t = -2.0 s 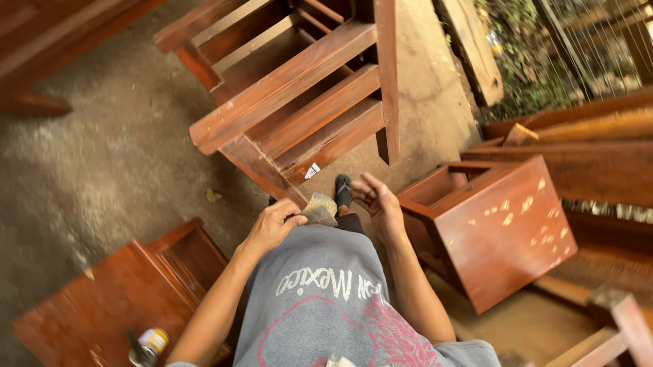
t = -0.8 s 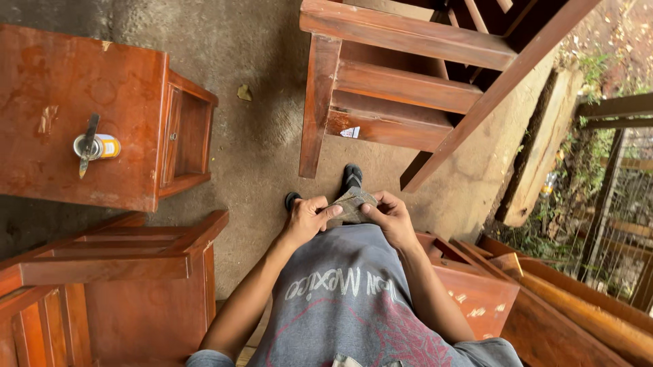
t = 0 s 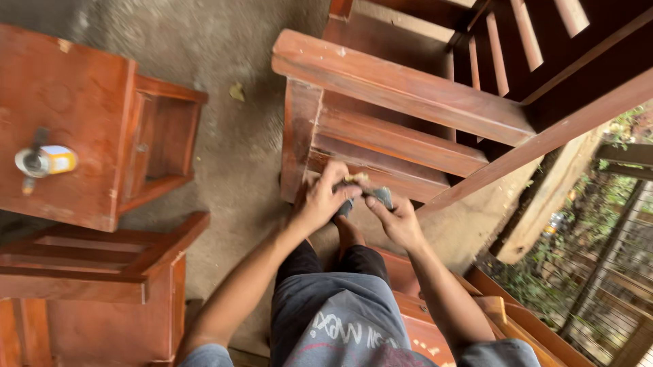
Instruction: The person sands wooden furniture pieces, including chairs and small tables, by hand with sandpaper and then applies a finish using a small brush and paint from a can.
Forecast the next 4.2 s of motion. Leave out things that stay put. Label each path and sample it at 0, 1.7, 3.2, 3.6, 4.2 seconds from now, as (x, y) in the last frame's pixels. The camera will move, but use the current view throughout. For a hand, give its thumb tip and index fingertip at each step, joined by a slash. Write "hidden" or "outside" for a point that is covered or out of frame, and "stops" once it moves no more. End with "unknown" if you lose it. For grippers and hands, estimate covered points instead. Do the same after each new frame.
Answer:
folded piece of sandpaper: (371, 190) (335, 129) hidden hidden (396, 125)
left hand: (357, 184)/(343, 168) (328, 64)/(319, 82) (392, 69)/(372, 43) unknown
right hand: (371, 201)/(364, 189) (345, 144)/(339, 120) (489, 147)/(486, 147) (481, 134)/(485, 130) (410, 127)/(427, 115)

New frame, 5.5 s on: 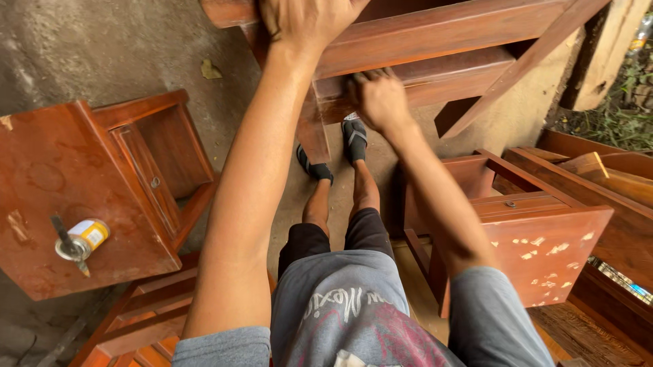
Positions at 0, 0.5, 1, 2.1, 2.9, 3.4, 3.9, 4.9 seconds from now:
folded piece of sandpaper: (369, 75) (340, 96) (411, 84) (377, 84) (369, 101) (378, 76) (354, 74) (351, 71)
right hand: (354, 108)/(354, 95) (357, 114)/(352, 96) (419, 112)/(420, 110) (375, 90)/(368, 88) (356, 112)/(353, 103) (377, 81)/(366, 71) (350, 73)/(335, 82) (346, 68)/(333, 79)

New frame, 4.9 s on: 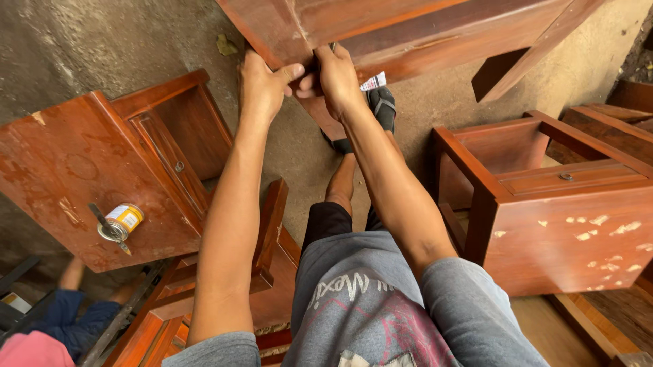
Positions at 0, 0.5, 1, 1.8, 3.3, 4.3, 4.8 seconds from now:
folded piece of sandpaper: (329, 51) (328, 48) (324, 52) (346, 17) (336, 76) outside (330, 25)
left hand: (300, 65)/(280, 56) (300, 62)/(282, 54) (295, 63)/(273, 45) (300, 52)/(258, 18) (297, 34)/(260, 6) (297, 40)/outside (306, 43)/outside
right hand: (321, 49)/(311, 62) (318, 46)/(306, 68) (335, 38)/(317, 51) (336, 29)/(324, 35) (325, 62)/(317, 44) (407, 11)/outside (358, 37)/(318, 10)

